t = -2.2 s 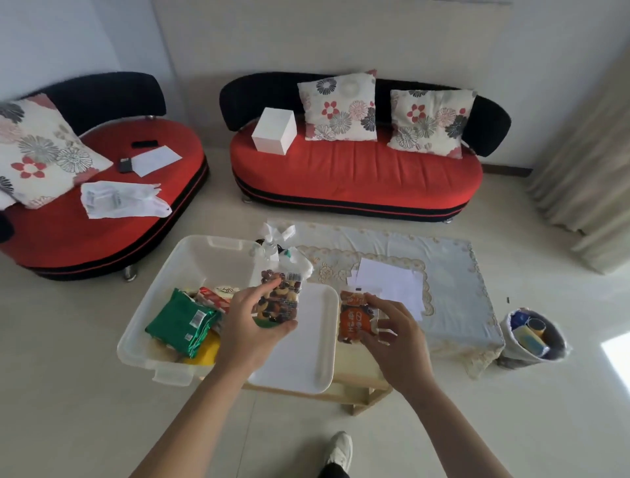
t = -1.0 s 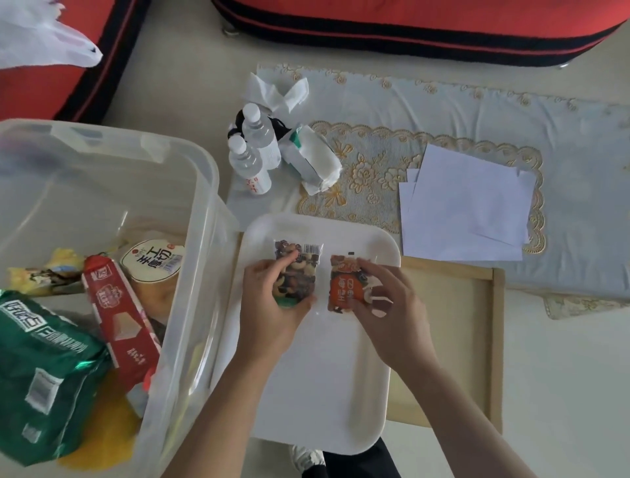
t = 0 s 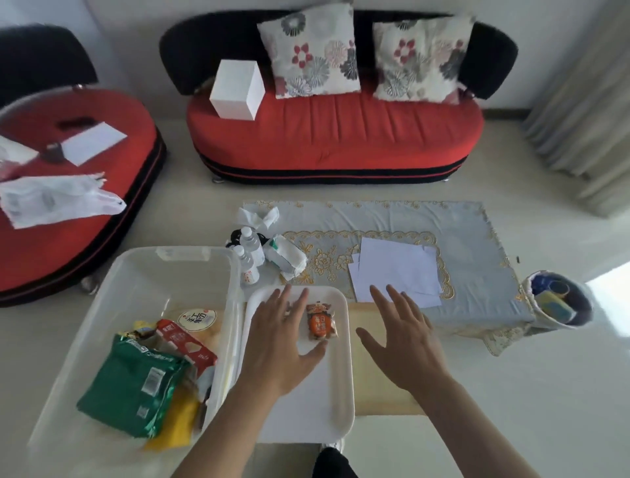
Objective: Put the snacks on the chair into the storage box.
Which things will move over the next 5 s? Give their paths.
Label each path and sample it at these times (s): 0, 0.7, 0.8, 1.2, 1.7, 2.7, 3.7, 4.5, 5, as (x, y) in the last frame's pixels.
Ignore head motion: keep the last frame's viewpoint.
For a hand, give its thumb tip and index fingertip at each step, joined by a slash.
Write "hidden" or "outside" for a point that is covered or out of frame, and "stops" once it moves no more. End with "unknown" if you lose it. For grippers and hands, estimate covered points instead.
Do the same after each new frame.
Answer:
clear packet of mixed nuts: (292, 351) outside outside hidden hidden hidden hidden hidden hidden
left hand: (329, 335)/(304, 283) outside outside unknown

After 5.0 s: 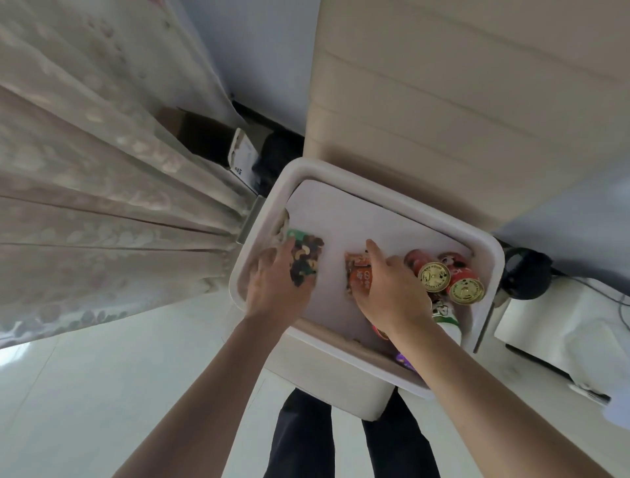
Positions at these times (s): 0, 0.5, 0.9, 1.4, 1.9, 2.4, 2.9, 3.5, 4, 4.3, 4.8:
clear packet of mixed nuts: (305, 258) (306, 255) (310, 261) (312, 244) (308, 195) hidden hidden hidden hidden hidden hidden
orange snack packet: (358, 273) (349, 267) (346, 266) (368, 251) (520, 218) hidden hidden hidden hidden hidden hidden
left hand: (310, 275)/(289, 235) (312, 275)/(301, 232) (313, 279)/(309, 236) (322, 261)/(312, 211) (345, 252)/(308, 98) unknown
right hand: (355, 277)/(371, 238) (353, 280)/(354, 242) (350, 279)/(345, 245) (361, 256)/(370, 212) (515, 254)/(604, 98) unknown

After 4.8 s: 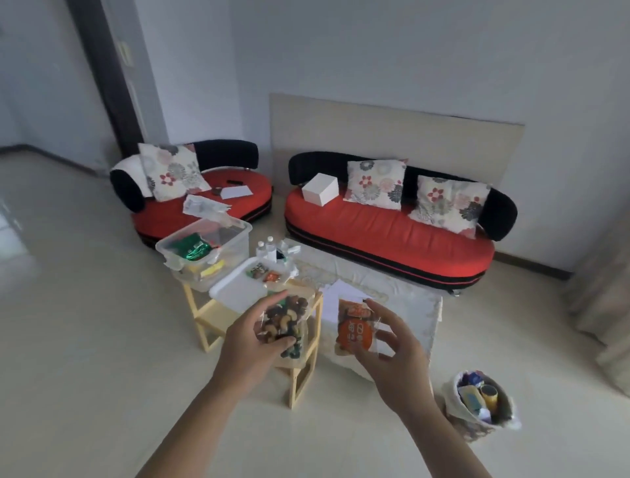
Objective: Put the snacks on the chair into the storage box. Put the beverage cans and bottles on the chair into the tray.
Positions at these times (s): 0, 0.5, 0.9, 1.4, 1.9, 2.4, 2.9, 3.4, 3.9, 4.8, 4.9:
clear packet of mixed nuts: (282, 323) (194, 265) (189, 242) (219, 240) (234, 259) (237, 285) (239, 290) (241, 289) (241, 289) hidden hidden
orange snack packet: (356, 326) (249, 272) (228, 250) (247, 239) (254, 255) (252, 286) (251, 290) (250, 289) (250, 289) hidden hidden
left hand: (295, 344)/(290, 295) (202, 278)/(199, 242) (194, 254)/(196, 224) (222, 246)/(227, 225) (235, 265)/(241, 247) (238, 289)/(244, 274) (237, 293)/(245, 279) (251, 266)/(253, 254) (264, 224)/(273, 207) (252, 245)/(296, 231) (249, 267)/(296, 248)
right hand: (353, 346)/(368, 305) (250, 289)/(261, 259) (228, 263)/(241, 241) (244, 249)/(257, 235) (252, 262)/(263, 252) (248, 294)/(260, 283) (247, 296)/(261, 288) (257, 267)/(273, 264) (275, 222)/(301, 220) (248, 258)/(281, 263) (238, 278)/(272, 290)

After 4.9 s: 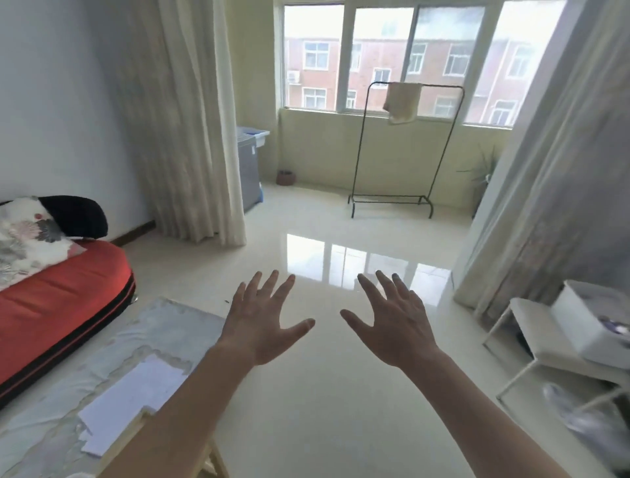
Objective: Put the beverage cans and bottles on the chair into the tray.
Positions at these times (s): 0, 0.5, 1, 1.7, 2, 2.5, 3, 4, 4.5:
left hand: (313, 316)/(292, 269) (522, 291)/(501, 247) outside/(617, 243) (618, 238)/(616, 218) (619, 243)/(620, 226) outside outside outside outside
right hand: (345, 308)/(362, 271) (562, 290)/(576, 271) outside outside outside outside outside outside outside

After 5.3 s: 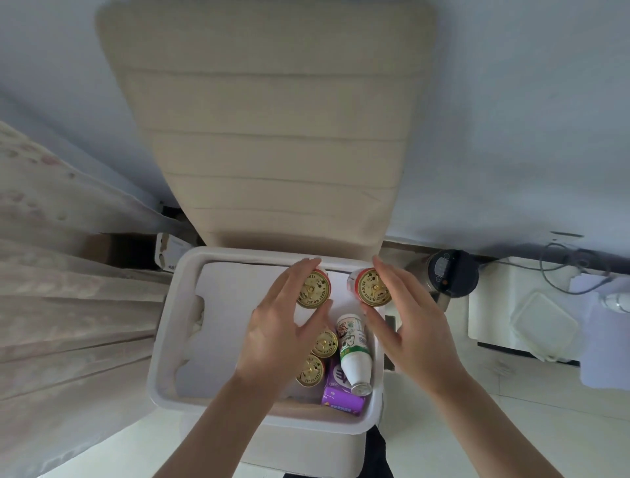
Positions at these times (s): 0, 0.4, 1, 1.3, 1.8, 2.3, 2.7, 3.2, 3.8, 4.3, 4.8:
red can with gold lid: (370, 287) (457, 277) hidden hidden hidden hidden hidden hidden hidden hidden hidden
left hand: (324, 302)/(315, 262) (371, 316)/(329, 197) unknown
right hand: (367, 303)/(377, 261) (450, 305)/(463, 214) unknown

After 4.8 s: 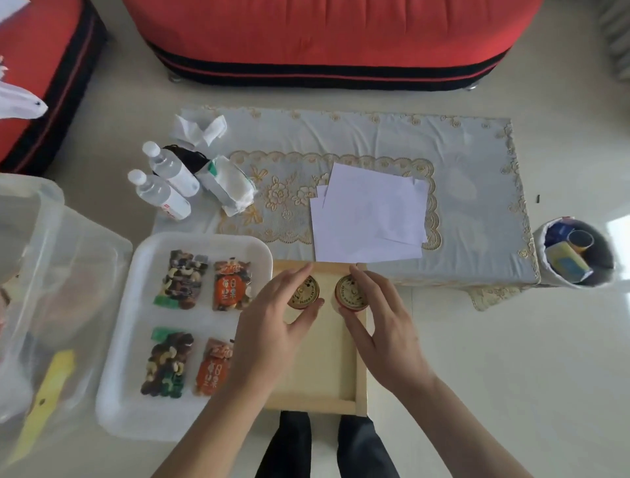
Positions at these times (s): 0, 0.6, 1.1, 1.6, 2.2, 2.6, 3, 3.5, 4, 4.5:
red can with gold lid: (302, 292) (293, 284) (293, 283) (314, 308) (314, 308) (314, 308) hidden hidden hidden hidden
red can with gold lid: (350, 293) (338, 287) (338, 288) (339, 291) (339, 291) hidden hidden hidden hidden hidden
left hand: (321, 302)/(308, 265) (308, 294)/(299, 262) (309, 294)/(299, 261) (316, 273)/(291, 215) unknown
right hand: (345, 307)/(354, 269) (332, 299)/(342, 266) (332, 300)/(343, 267) (353, 270)/(375, 225) unknown

